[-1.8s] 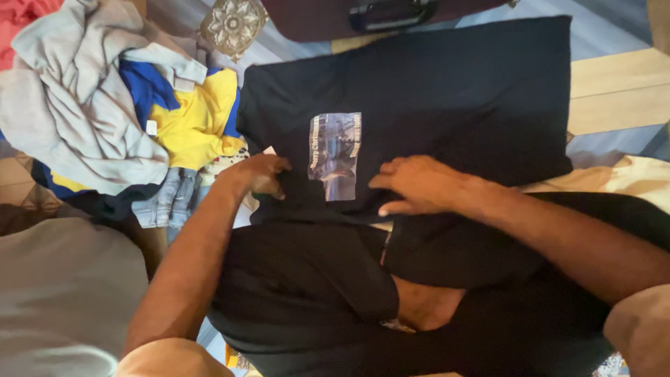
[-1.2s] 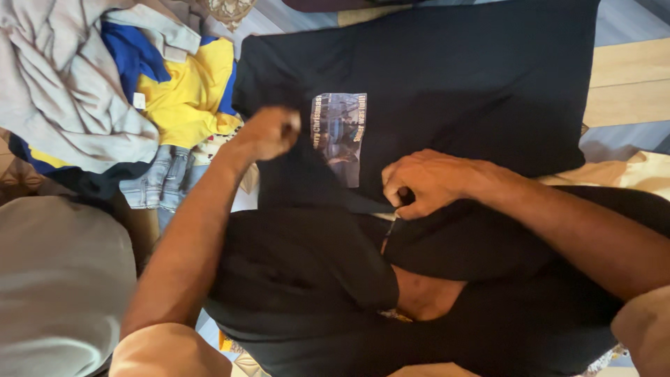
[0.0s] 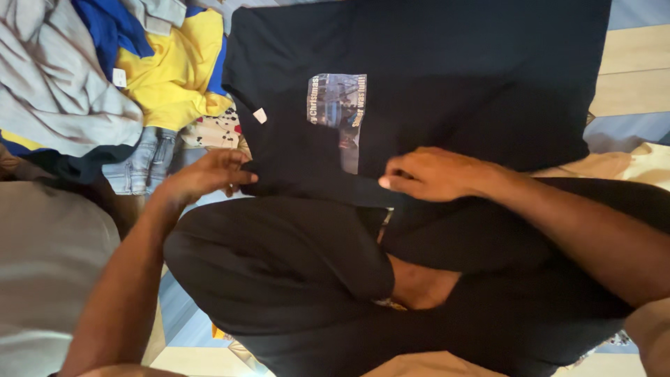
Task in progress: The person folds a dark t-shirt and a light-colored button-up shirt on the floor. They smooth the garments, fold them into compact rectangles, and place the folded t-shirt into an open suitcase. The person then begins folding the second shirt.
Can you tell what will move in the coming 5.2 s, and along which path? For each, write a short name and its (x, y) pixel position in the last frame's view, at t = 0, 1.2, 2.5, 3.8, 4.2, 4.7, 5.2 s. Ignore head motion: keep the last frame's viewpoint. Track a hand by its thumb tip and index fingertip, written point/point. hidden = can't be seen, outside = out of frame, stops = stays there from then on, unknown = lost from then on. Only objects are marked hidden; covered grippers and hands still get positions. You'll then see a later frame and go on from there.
dark navy t-shirt: (417, 92) (396, 107) (409, 106) (430, 68) (426, 61) (418, 68) (420, 75)
left hand: (254, 181)/(250, 173) (241, 201)/(247, 189) (258, 204)/(259, 194) (233, 61)/(237, 53) (242, 31)/(243, 31) (238, 26)/(233, 25) (241, 25)/(230, 17)
right hand: (379, 187)/(389, 184) (558, 180)/(554, 152) (583, 139)/(595, 130) outside outside (632, 5)/(631, 2) (613, 17)/(636, 10)

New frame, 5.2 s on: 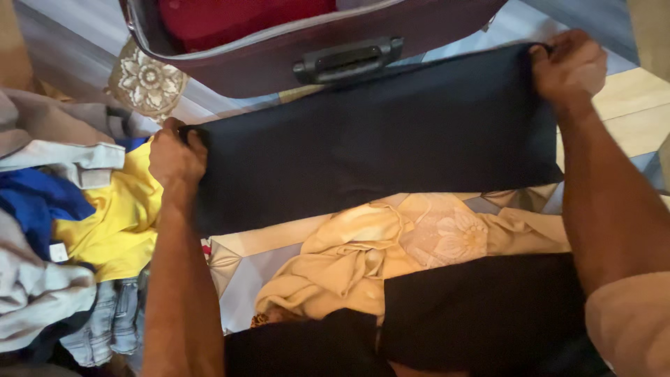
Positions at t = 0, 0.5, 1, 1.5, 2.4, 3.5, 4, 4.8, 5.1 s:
dark navy t-shirt: (377, 140) (379, 136) (378, 128) (381, 127) (367, 126) (363, 120) (370, 120) (354, 126) (366, 127)
left hand: (192, 131)/(180, 125) (270, 168)/(241, 144) (275, 169)/(246, 142) (275, 169)/(243, 141) (264, 169)/(235, 131) (366, 191)/(376, 169) (359, 199)/(367, 189) (379, 187)/(384, 173) (386, 191)/(392, 182)
right hand: (538, 56)/(556, 49) (473, 77)/(513, 36) (409, 127)/(432, 74) (408, 127)/(431, 73) (436, 127)/(452, 65) (398, 142)/(407, 94) (428, 110)/(443, 65) (534, 146)/(540, 145) (534, 138)/(533, 138)

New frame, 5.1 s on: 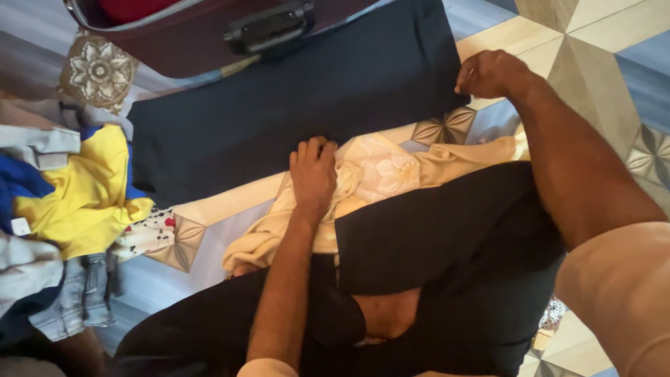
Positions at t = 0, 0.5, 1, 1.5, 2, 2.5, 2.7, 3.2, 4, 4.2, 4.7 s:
dark navy t-shirt: (304, 96) (302, 96) (303, 94) (302, 92) (307, 92) (313, 94) (311, 99) (309, 96) (319, 99) (317, 102) (303, 111)
left hand: (331, 152)/(334, 143) (335, 158)/(338, 145) (338, 161)/(341, 147) (344, 161)/(346, 147) (344, 161)/(346, 139) (346, 159)/(347, 137) (346, 161)/(348, 139) (346, 161)/(348, 137) (348, 163)/(348, 143) (346, 159)/(336, 131) (356, 184)/(360, 157)
right hand: (461, 85)/(462, 87) (482, 42)/(482, 42) (473, 68)/(472, 63) (413, 59)/(414, 18) (445, 17)/(454, 15) (471, 5)/(484, 0) (460, 13)/(473, 11) (381, 47)/outside (296, 145)/(282, 105) (309, 131)/(300, 94) (433, 45)/(448, 17)

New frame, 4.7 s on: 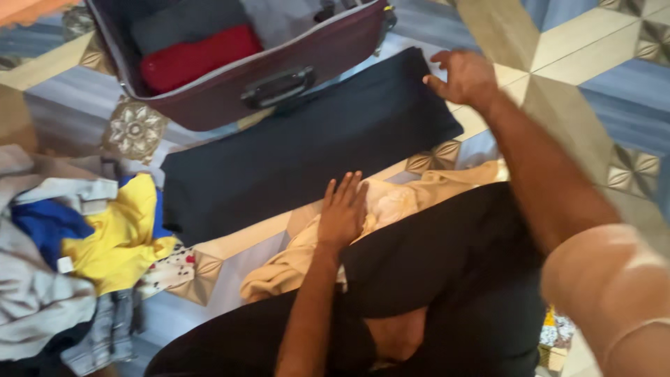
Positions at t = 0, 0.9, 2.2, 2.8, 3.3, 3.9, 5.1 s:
dark navy t-shirt: (314, 147) (320, 146) (322, 150) (323, 154) (332, 151) stops
left hand: (363, 208)/(365, 184) (366, 206)/(373, 182) (370, 203)/(372, 177) (381, 209)/(397, 184) (380, 206)/(382, 178) (382, 208)/(384, 181) (385, 210)/(395, 181)
right hand: (422, 86)/(434, 64) (433, 117)/(453, 108) (390, 160)/(373, 139) (394, 124)/(389, 109) (363, 120)/(377, 98) (374, 106)/(381, 95) (353, 115)/(354, 100)

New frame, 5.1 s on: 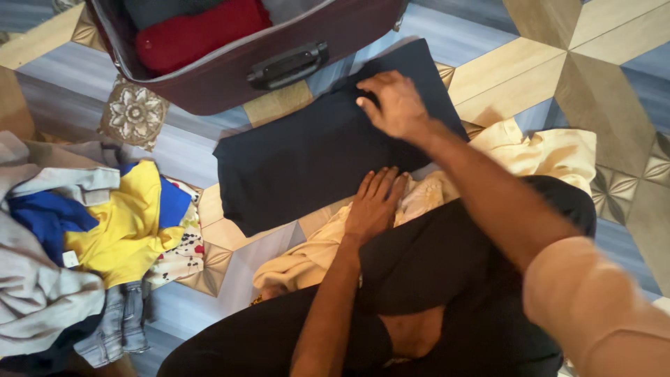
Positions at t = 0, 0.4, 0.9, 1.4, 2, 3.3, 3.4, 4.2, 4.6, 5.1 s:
dark navy t-shirt: (337, 141) (336, 140) (338, 139) (335, 138) (308, 151) stops
left hand: (392, 204)/(404, 174) (394, 201)/(407, 173) (392, 198)/(406, 170) (391, 199)/(404, 170) (390, 203)/(400, 173) (393, 202)/(403, 175) (392, 202)/(403, 175) (355, 164)/(333, 154) (367, 176)/(330, 149) (368, 169)/(324, 150)
right hand: (361, 102)/(362, 85) (439, 99)/(454, 63) (431, 108)/(456, 98) (413, 106)/(420, 70) (366, 140)/(365, 93) (351, 144)/(348, 108) stops

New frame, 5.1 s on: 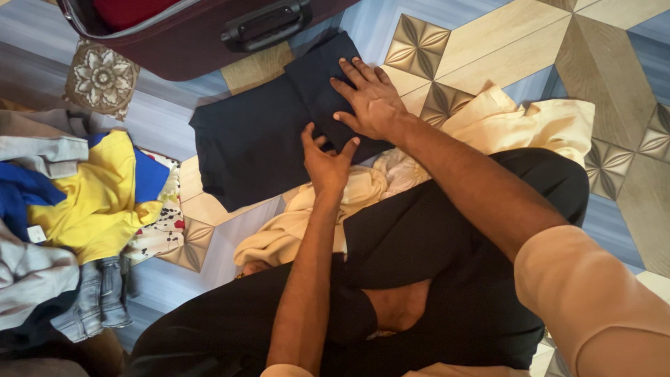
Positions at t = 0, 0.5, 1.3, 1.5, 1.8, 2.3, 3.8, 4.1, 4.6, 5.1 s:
left hand: (357, 143)/(310, 122) (361, 150)/(313, 105) (345, 144)/(302, 105) (341, 145)/(299, 109) (339, 144)/(305, 115) (340, 146)/(314, 117) (343, 149)/(313, 123) stops
right hand: (336, 118)/(334, 79) (331, 108)/(324, 78) (323, 131)/(318, 87) (322, 138)/(318, 95) (322, 137)/(315, 88) (326, 136)/(320, 88) (310, 129)/(305, 88) stops

